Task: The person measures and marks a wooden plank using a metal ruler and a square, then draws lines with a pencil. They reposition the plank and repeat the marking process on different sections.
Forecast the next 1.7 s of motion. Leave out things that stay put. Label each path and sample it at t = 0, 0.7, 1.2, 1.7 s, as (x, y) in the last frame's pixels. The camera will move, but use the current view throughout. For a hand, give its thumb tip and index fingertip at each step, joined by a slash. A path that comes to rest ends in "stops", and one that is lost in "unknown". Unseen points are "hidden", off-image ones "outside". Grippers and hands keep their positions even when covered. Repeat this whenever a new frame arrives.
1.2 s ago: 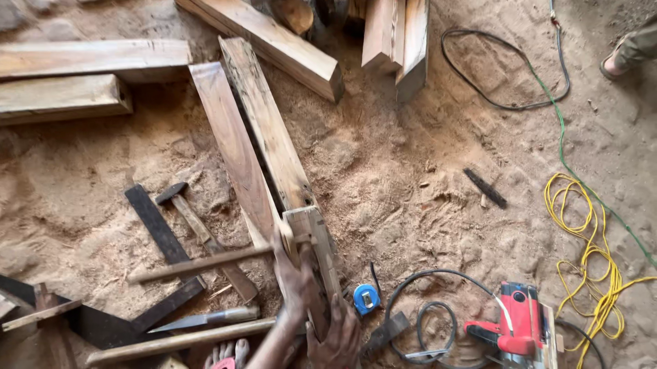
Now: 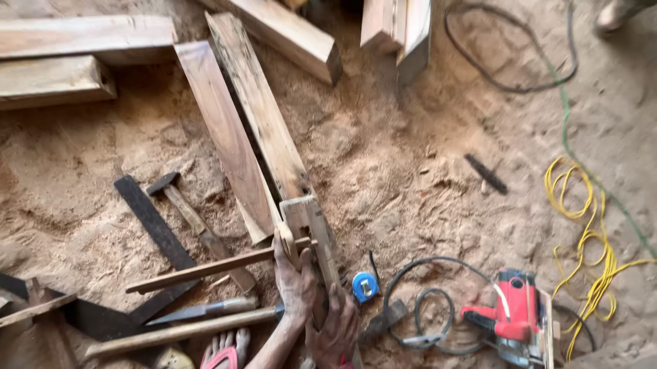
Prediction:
wooden marking gauge: (226, 265) (165, 107) (172, 233) (139, 226)
left hand: (306, 251)/(274, 231) (233, 145)/(223, 142) (166, 299)/(173, 283) (275, 311)/(263, 270)

